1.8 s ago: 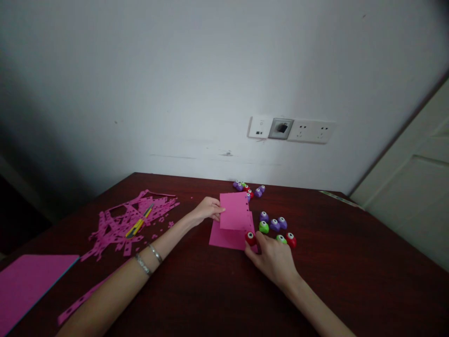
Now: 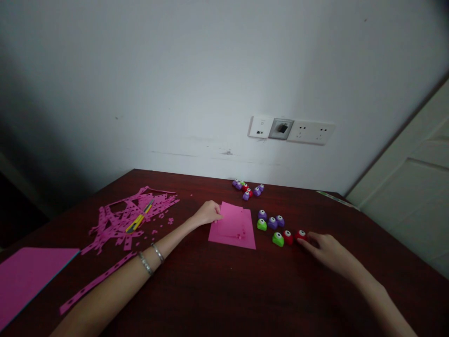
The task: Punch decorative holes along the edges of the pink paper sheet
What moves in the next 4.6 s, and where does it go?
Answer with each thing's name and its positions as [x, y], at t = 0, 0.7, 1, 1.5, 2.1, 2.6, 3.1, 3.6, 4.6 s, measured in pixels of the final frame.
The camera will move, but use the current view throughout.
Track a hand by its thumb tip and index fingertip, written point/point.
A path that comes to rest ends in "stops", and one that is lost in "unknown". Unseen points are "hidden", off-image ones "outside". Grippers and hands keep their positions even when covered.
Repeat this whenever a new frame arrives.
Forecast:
purple craft punch: [246, 197] [246, 197] [246, 197] [246, 197] [247, 194] [244, 193] [233, 200] [230, 209] [245, 214]
left hand: [221, 218]/[218, 220] [224, 219]/[218, 216] [224, 218]/[218, 212] [232, 201]/[231, 201] [250, 200]/[242, 197] [246, 196]/[242, 197] [234, 203]/[231, 202] [232, 212]/[231, 210] [231, 223]/[242, 212]
right hand: [299, 238]/[304, 247] [299, 242]/[308, 251] [287, 238]/[297, 250] [252, 264]/[259, 277] [253, 261]/[261, 275] [253, 260]/[261, 274] [253, 260]/[259, 275] [244, 235]/[241, 222] [240, 219]/[243, 210]

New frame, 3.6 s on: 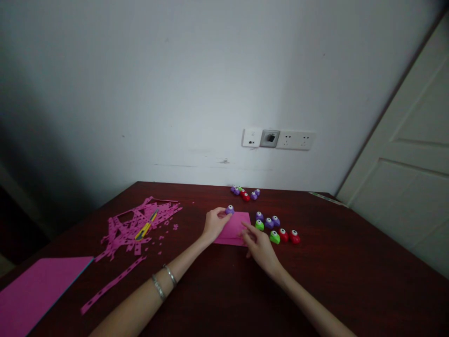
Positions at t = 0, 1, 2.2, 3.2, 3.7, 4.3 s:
small pink paper sheet with punched holes: [234, 227] [234, 227] [232, 225] [233, 213] [237, 216] [237, 217]
purple craft punch: [229, 211] [242, 214] [247, 234] [250, 236] stops
left hand: [231, 214]/[231, 212] [231, 224]/[240, 213] [225, 219]/[222, 211] [224, 202]/[222, 203] [226, 206]/[224, 206] [228, 207]/[224, 207]
right hand: [243, 232]/[240, 222] [239, 218]/[241, 211] [248, 240]/[245, 233] [249, 240]/[249, 239] [251, 236]/[254, 239] [250, 235]/[255, 240]

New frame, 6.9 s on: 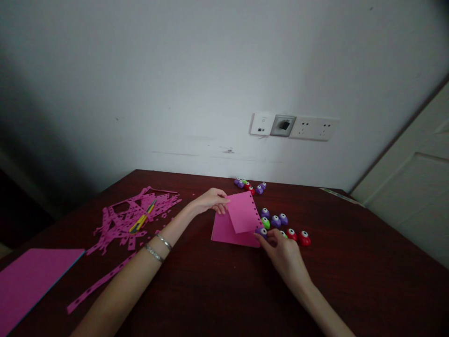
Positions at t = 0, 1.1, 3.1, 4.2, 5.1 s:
small pink paper sheet with punched holes: [243, 213] [241, 225] [241, 224] [241, 219] [241, 219]
purple craft punch: [261, 232] [248, 240] [244, 240] stops
left hand: [231, 202]/[228, 202] [234, 211]/[231, 213] [234, 234]/[237, 209] [250, 236]/[236, 244] [254, 235]/[235, 242]
right hand: [257, 234]/[265, 238] [245, 242]/[252, 248] [249, 246]/[246, 237] [241, 235]/[257, 244] [241, 237]/[253, 241]

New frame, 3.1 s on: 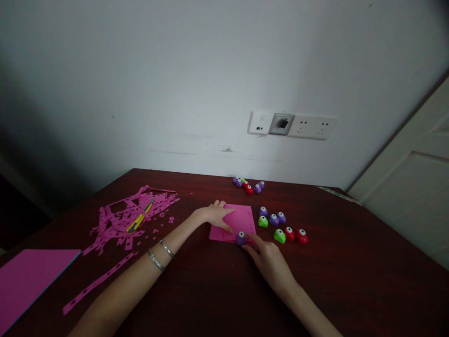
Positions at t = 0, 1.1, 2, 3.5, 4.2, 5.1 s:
left hand: [232, 233]/[235, 208] [248, 235]/[233, 243] [252, 234]/[233, 241] [251, 235]/[234, 244] [249, 239]/[232, 246] [242, 232]/[230, 237]
right hand: [246, 244]/[244, 236] [238, 234]/[254, 243] [238, 236]/[250, 240] [236, 237]/[250, 242] [235, 236]/[250, 246] [237, 234]/[251, 242]

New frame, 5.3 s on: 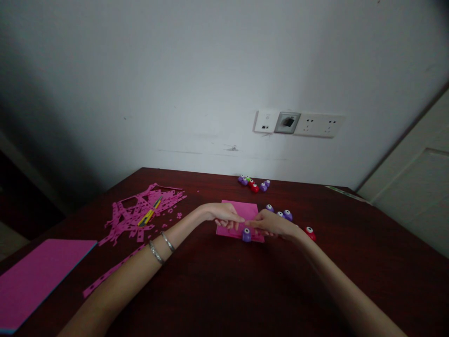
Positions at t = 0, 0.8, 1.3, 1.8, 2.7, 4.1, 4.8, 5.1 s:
purple craft punch: [247, 236] [247, 236] [247, 236] [247, 235] [244, 237] [243, 233] [244, 238] [262, 243]
left hand: [248, 225]/[235, 230] [250, 229]/[239, 237] [251, 222]/[238, 235] [253, 232]/[239, 238] [250, 234]/[240, 232] [233, 230]/[234, 221] stops
right hand: [246, 224]/[261, 233] [244, 229]/[255, 239] [244, 230]/[259, 237] [245, 234]/[254, 239] [247, 229]/[261, 240] [242, 236]/[250, 243] [243, 241]/[249, 247] [260, 246]/[270, 255]

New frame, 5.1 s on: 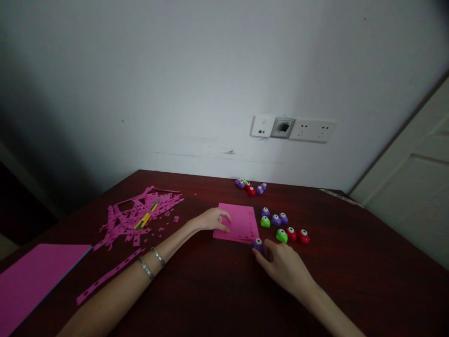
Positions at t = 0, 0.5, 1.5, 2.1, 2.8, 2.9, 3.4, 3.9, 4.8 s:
purple craft punch: [258, 246] [301, 249] stops
purple craft punch: [237, 182] [237, 182] [237, 182] [237, 182] [239, 180] [239, 180] [237, 180] [223, 184] [229, 205]
left hand: [230, 233]/[231, 224] [230, 232]/[231, 224] [223, 209]/[222, 215] [229, 183]/[228, 182] [238, 185]/[237, 183] [238, 185]/[237, 183] [238, 184]/[235, 183] [225, 187]/[223, 187] [230, 210]/[231, 209]
right hand: [257, 249]/[266, 258] [297, 251]/[306, 264] [257, 253]/[249, 241] [257, 250]/[249, 247] [260, 248]/[252, 249] [260, 247]/[253, 250] [261, 247]/[255, 250] [260, 250]/[252, 248] [237, 218]/[236, 205]

